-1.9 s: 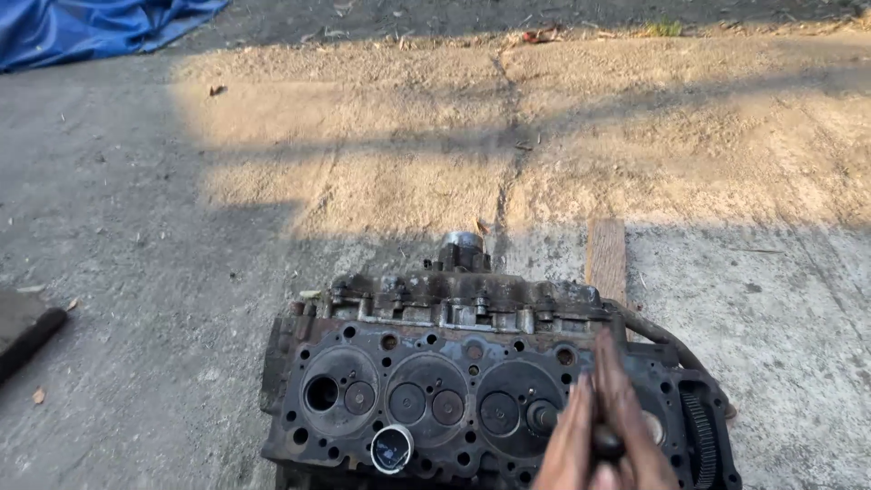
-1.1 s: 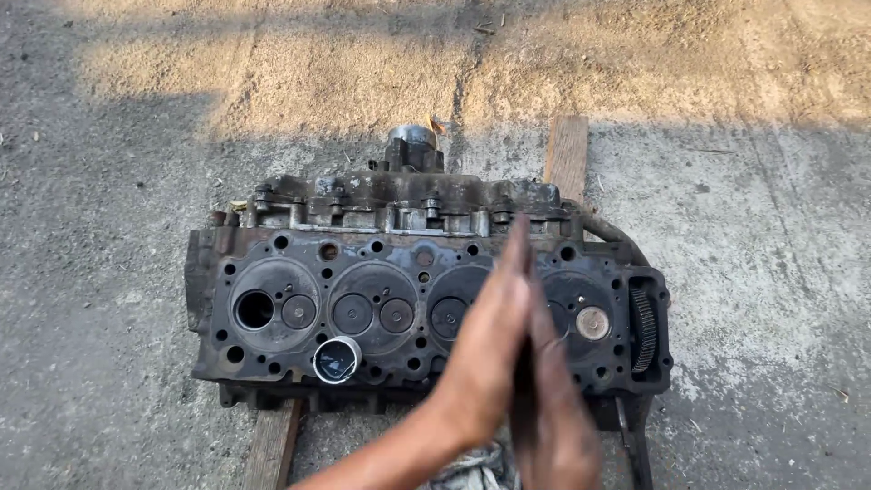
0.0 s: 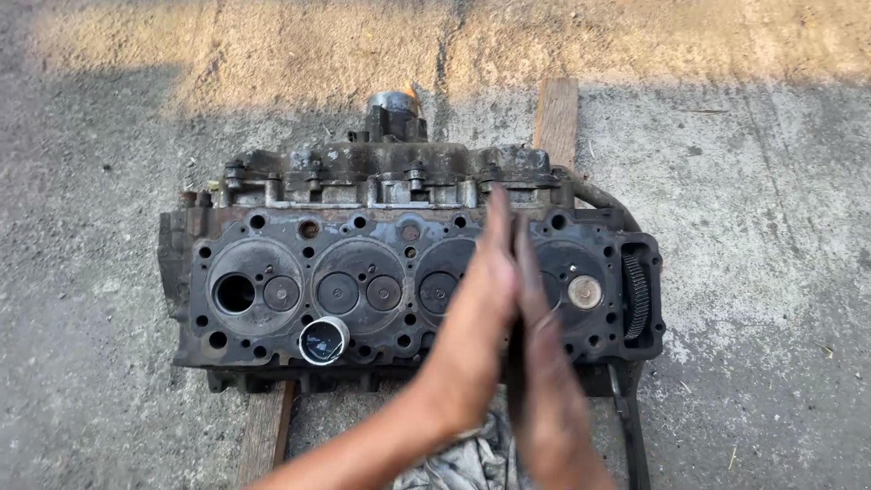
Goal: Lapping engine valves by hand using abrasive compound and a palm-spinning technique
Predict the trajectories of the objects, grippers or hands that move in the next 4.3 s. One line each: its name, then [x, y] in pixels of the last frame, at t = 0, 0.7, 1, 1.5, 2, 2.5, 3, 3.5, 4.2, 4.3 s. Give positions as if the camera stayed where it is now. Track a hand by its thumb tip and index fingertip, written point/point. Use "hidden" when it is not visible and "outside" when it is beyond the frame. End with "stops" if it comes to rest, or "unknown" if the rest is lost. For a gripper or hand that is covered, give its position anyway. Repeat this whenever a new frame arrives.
valve lapping stick with suction cup: [513, 340] [484, 295] [544, 306] [535, 303] [540, 326] [539, 311] [545, 317] [536, 322] [527, 351] [542, 308]
left hand: [536, 312]/[516, 222] [535, 311]/[533, 223] [569, 374]/[554, 259] [535, 334]/[519, 245] [576, 383]/[545, 279] [570, 358]/[542, 244] [571, 389]/[540, 263] [550, 353]/[523, 241] [529, 295]/[508, 197] [582, 392]/[546, 264]
right hand: [578, 273]/[547, 201] [552, 281]/[530, 212] [617, 227]/[563, 177] [653, 221]/[559, 154] [637, 213]/[563, 158] [644, 207]/[573, 151] [645, 215]/[575, 150] [617, 239]/[547, 182] [575, 285]/[531, 209] [626, 230]/[559, 163]

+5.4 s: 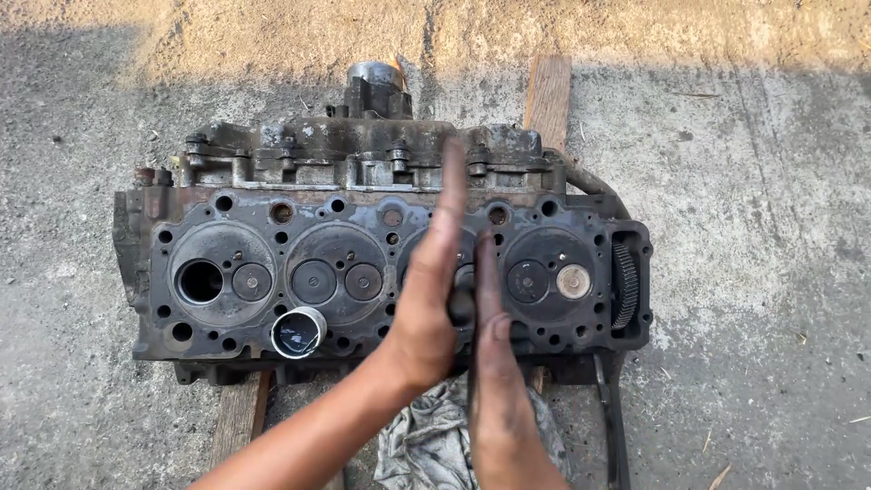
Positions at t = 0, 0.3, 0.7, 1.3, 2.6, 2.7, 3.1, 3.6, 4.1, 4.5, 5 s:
valve lapping stick with suction cup: [463, 302] [513, 301] [511, 310] [537, 311] [526, 311] [477, 286] [487, 316] [473, 282] [473, 289] [491, 319] [473, 297]
left hand: [441, 231]/[456, 144] [511, 341]/[503, 229] [485, 397]/[495, 285] outside/[424, 482] [549, 320]/[545, 234] [521, 268]/[516, 198] [490, 246]/[490, 191] [517, 302]/[499, 234] [507, 286]/[502, 229] [486, 262]/[486, 207] [516, 318]/[493, 251]
right hand: [499, 328]/[485, 238] [563, 234]/[515, 170] [607, 201]/[578, 137] [504, 317]/[527, 288] [575, 256]/[562, 193] [527, 245]/[515, 222] [504, 289]/[501, 225] [522, 248]/[526, 196] [519, 257]/[521, 205] [509, 300]/[496, 232] [517, 285]/[514, 228]

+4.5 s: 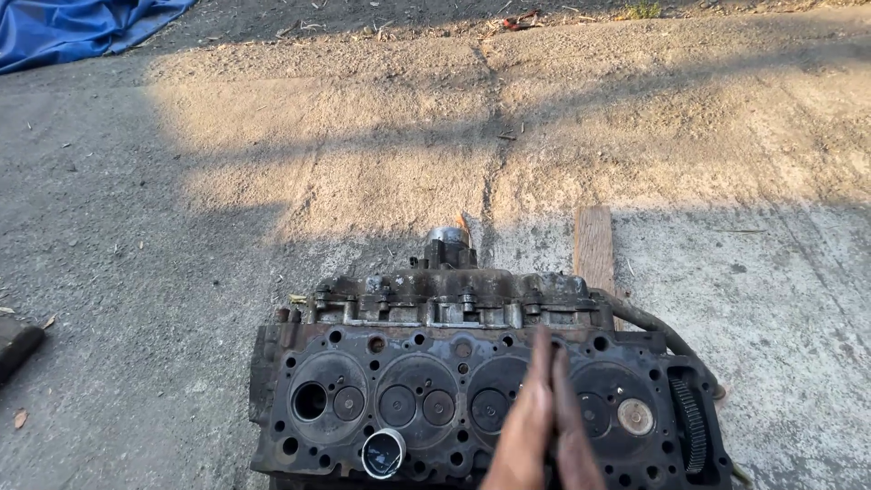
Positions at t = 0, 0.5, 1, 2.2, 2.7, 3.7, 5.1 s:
valve lapping stick with suction cup: [551, 442] [531, 418] [567, 483] [508, 430] [552, 440] [547, 426] [532, 417]
left hand: [542, 386]/[541, 329] [576, 444]/[550, 372] [559, 422]/[556, 353] [522, 380]/[528, 309] [568, 426]/[570, 337] [564, 451]/[558, 356] outside
right hand: [568, 424]/[553, 351] [576, 408]/[570, 348] [574, 378]/[565, 331] [541, 434]/[527, 347] [583, 369]/[573, 301] [614, 348]/[589, 283] [552, 430]/[564, 402]

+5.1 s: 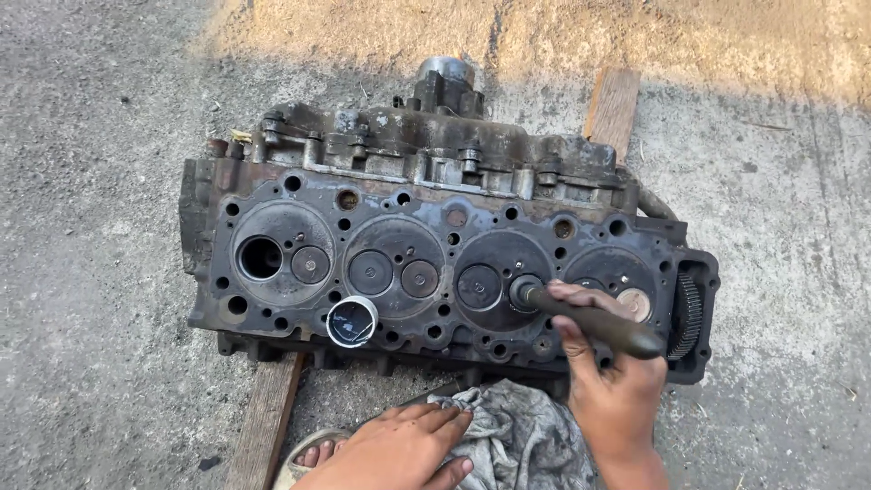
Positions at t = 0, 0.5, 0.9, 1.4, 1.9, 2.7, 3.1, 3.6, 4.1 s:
small round tin of grinding compound: [351, 321] [351, 321] [400, 342] [427, 365] [442, 371] [458, 378] [461, 377] [461, 371] [460, 363]
left hand: [464, 465]/[462, 413] [359, 361]/[311, 296] [403, 365]/[405, 309] [425, 396]/[438, 324] [436, 401]/[451, 332] [447, 405]/[465, 337] [441, 402]/[465, 339] [449, 401]/[464, 332] [446, 386]/[461, 323]
right hand: [559, 327]/[578, 300] [515, 364]/[526, 347] [440, 373]/[432, 349] [471, 388]/[452, 358] [472, 398]/[465, 373] [473, 404]/[473, 386] [471, 402]/[478, 390] [493, 390]/[489, 371] [481, 387]/[479, 377]

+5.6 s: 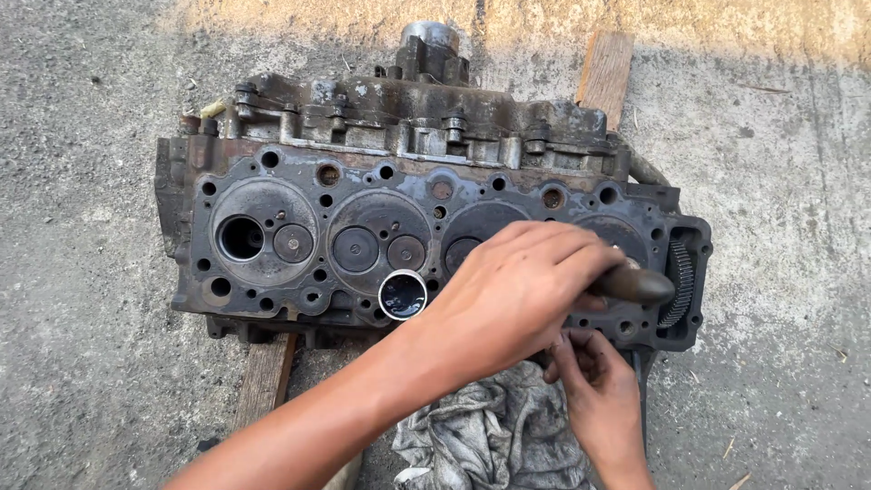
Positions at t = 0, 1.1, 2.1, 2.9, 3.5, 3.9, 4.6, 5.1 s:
valve lapping stick with suction cup: [602, 278] [615, 252] [604, 241] [605, 239] [596, 237] stops
left hand: [586, 304]/[610, 243] [572, 270]/[617, 218] [564, 268]/[613, 214] [568, 264]/[609, 214] [570, 262]/[604, 211] [552, 259]/[599, 211] [560, 261]/[598, 210] [580, 264]/[599, 208]
right hand: [558, 346]/[550, 347] [535, 318]/[540, 306] [544, 314]/[555, 303] [527, 323]/[538, 317] [540, 311]/[544, 300] [553, 304]/[561, 303] [562, 303]/[572, 315] [556, 280]/[561, 286]

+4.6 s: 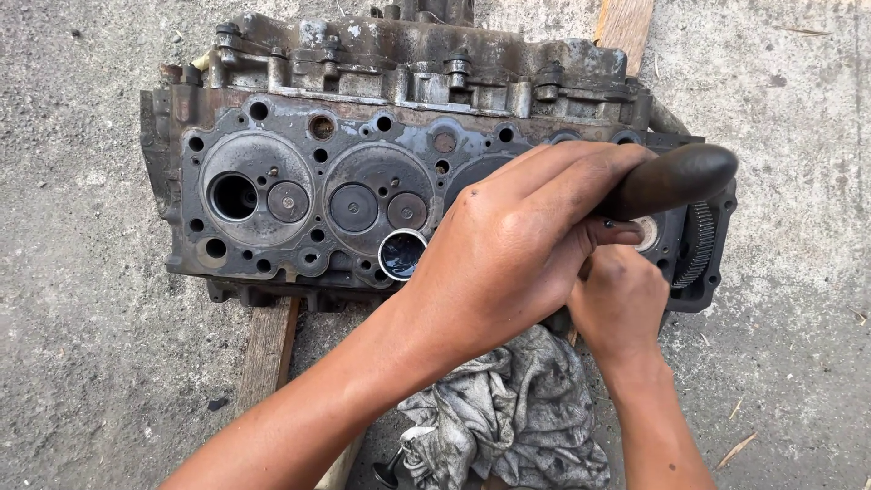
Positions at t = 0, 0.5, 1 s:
left hand: [587, 219]/[639, 156] [610, 221]/[639, 153] [572, 220]/[633, 159]
right hand: [579, 265]/[589, 278] [573, 241]/[579, 247] [556, 256]/[561, 261]

